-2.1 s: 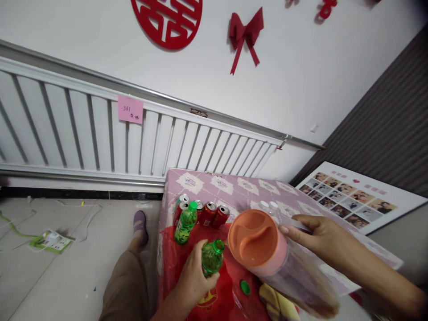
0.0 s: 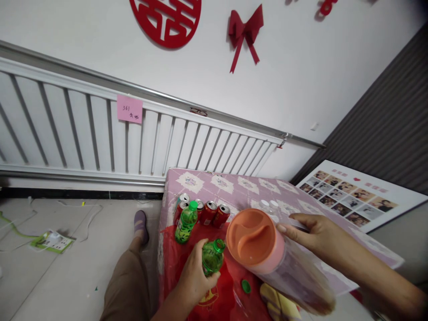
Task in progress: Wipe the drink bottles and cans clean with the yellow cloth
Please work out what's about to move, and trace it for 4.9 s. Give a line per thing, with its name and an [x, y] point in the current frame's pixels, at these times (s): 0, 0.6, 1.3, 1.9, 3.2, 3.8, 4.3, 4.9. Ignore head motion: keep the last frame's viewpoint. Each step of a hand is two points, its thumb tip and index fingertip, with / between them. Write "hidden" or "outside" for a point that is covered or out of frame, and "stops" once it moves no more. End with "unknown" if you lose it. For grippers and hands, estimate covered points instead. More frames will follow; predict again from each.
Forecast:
clear pitcher with orange lid: [280, 261] [279, 260] [264, 244] [249, 231] stops
green bottle cap: [246, 286] [246, 286] [246, 286] [246, 286] [242, 287] [244, 266] [225, 241] [222, 244]
right hand: [274, 223]/[295, 240] [271, 223]/[295, 240] [291, 223]/[294, 241] [271, 235]/[271, 247] [243, 286]/[235, 277] [248, 265]/[241, 257] [224, 243]/[221, 236] [222, 247]/[212, 240]

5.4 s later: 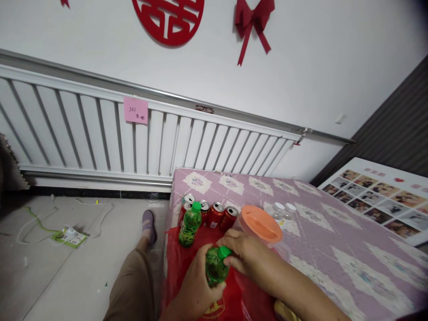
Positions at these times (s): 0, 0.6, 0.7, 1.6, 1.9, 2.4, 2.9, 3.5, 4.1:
green plastic drink bottle: [216, 267] [215, 267] [215, 267] [212, 268] [212, 269] [209, 269] [208, 269] stops
green bottle cap: [227, 253] [225, 252] [227, 252] [229, 254] [232, 256] [217, 252] [213, 251] [213, 249] hidden
yellow cloth: [285, 312] [285, 312] [285, 312] [285, 312] [285, 312] [285, 312] [291, 296] [265, 283] [232, 267]
left hand: [217, 285]/[212, 246] [216, 284]/[210, 246] [216, 284]/[210, 246] [215, 282]/[210, 246] [214, 283]/[207, 247] [215, 278]/[206, 248] [213, 278]/[202, 247] stops

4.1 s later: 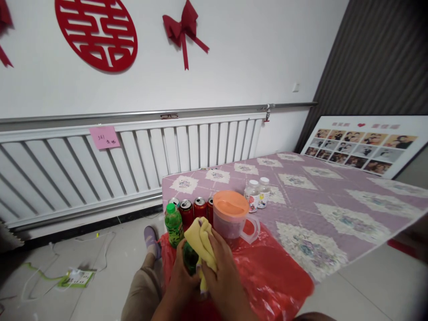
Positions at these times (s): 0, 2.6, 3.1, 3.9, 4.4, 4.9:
yellow cloth: [203, 247] [199, 278] [202, 267] [207, 266] [207, 285] [211, 273]
left hand: [200, 262]/[188, 238] [199, 270]/[190, 236] [198, 272]/[191, 237] [191, 262]/[187, 235] stops
right hand: [209, 261]/[206, 231] [207, 262]/[207, 238] [198, 268]/[212, 233] [209, 277]/[206, 244] [225, 315]/[202, 274] [216, 281]/[206, 245]

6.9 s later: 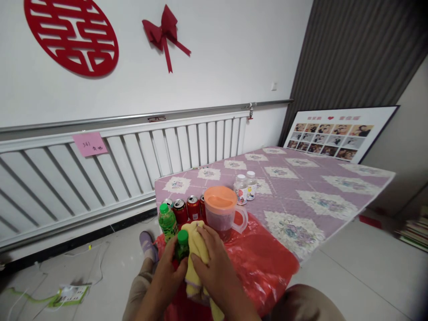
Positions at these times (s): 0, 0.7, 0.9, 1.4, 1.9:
yellow cloth: [198, 261] [203, 274] [205, 282] [204, 283] [200, 265]
right hand: [198, 256]/[196, 228] [202, 253]/[198, 238] [204, 258]/[197, 245] [202, 256]/[197, 242] [201, 248]/[199, 231]

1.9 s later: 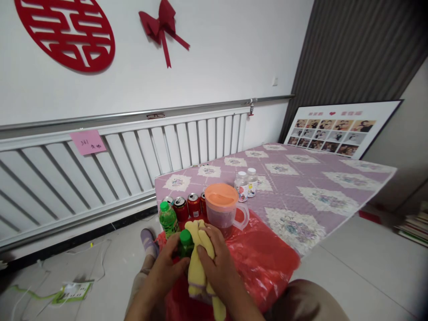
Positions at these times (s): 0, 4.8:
yellow cloth: [201, 263] [199, 281]
right hand: [202, 246]/[200, 229] [208, 305]/[203, 275]

